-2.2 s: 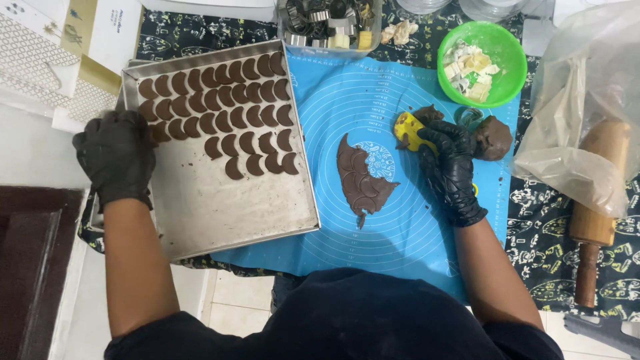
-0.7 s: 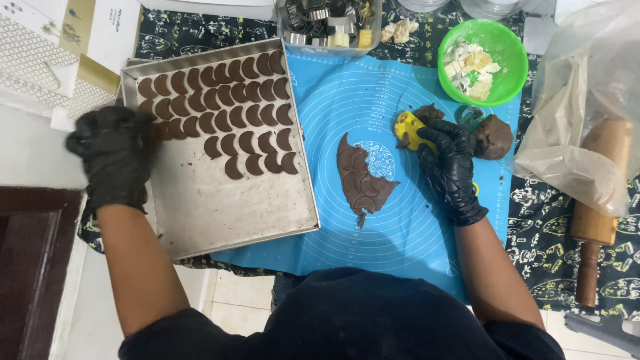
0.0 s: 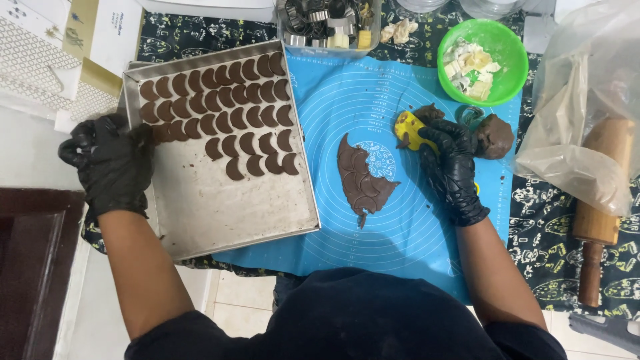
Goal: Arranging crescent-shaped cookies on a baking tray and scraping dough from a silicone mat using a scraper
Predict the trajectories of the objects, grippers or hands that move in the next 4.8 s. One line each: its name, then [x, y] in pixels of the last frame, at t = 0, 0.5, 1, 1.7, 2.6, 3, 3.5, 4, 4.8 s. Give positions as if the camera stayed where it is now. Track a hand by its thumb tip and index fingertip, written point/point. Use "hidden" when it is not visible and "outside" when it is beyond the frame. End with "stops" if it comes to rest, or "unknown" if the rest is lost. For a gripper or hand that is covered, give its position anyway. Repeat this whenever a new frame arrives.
crescent chocolate cookie: [247, 143] [247, 143] [247, 143] [247, 143] [247, 143] [247, 143] [259, 142] stops
crescent chocolate cookie: [229, 145] [229, 145] [229, 145] [229, 145] [229, 145] [229, 145] [229, 145] [229, 145] [245, 144]
left hand: [151, 140]/[148, 130] [235, 152]/[233, 133] [282, 146]/[278, 123] [282, 142]/[276, 118] [273, 144]/[265, 120] [247, 149]/[238, 125] [261, 143]/[251, 120] [233, 151]/[222, 126] [247, 141]/[234, 117]

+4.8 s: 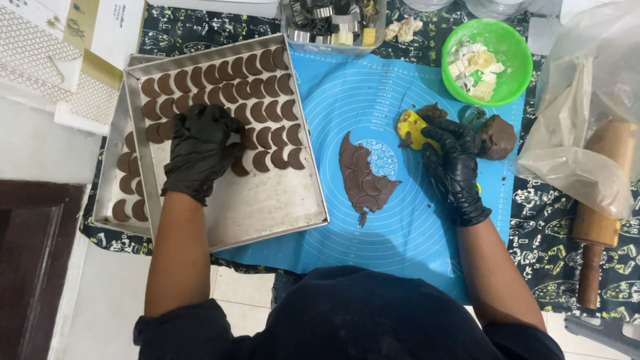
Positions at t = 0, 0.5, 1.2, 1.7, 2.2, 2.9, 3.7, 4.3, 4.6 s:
crescent chocolate cookie: hidden [216, 145] [229, 142] [237, 141] stops
crescent chocolate cookie: [239, 166] [239, 166] [239, 166] [239, 166] [244, 168] [221, 145] stops
crescent chocolate cookie: [260, 161] [260, 161] [260, 161] [260, 161] [260, 161] [260, 161] [260, 161] [260, 160] [247, 151]
left hand: [248, 136]/[236, 112] [219, 155]/[205, 127] [231, 149]/[221, 137] [228, 160]/[217, 144] [244, 169]/[232, 164] [219, 129]/[202, 128] [237, 139]/[216, 126] [267, 158]/[255, 157] [246, 152]/[242, 146]

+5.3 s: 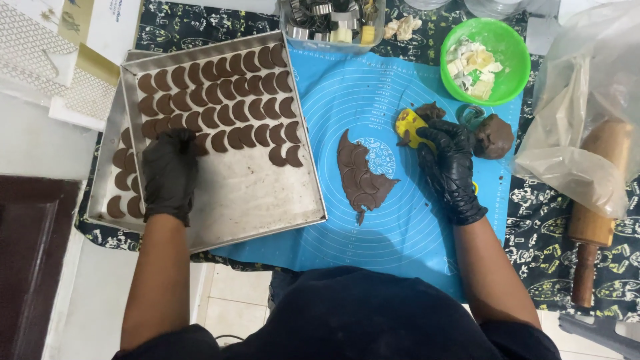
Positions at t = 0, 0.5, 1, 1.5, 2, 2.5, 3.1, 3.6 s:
crescent chocolate cookie: [276, 156] [276, 156] [278, 154] [230, 151] [186, 147] stops
crescent chocolate cookie: [293, 155] [293, 155] [293, 155] [293, 155] [293, 155] [293, 155] [296, 156] [248, 149]
left hand: [194, 138]/[192, 140] [253, 160]/[243, 154] [279, 159]/[265, 149] [215, 143]/[204, 146] [178, 138]/[174, 143] [188, 131]/[179, 139] [298, 156]/[286, 159] [249, 154]/[246, 147]

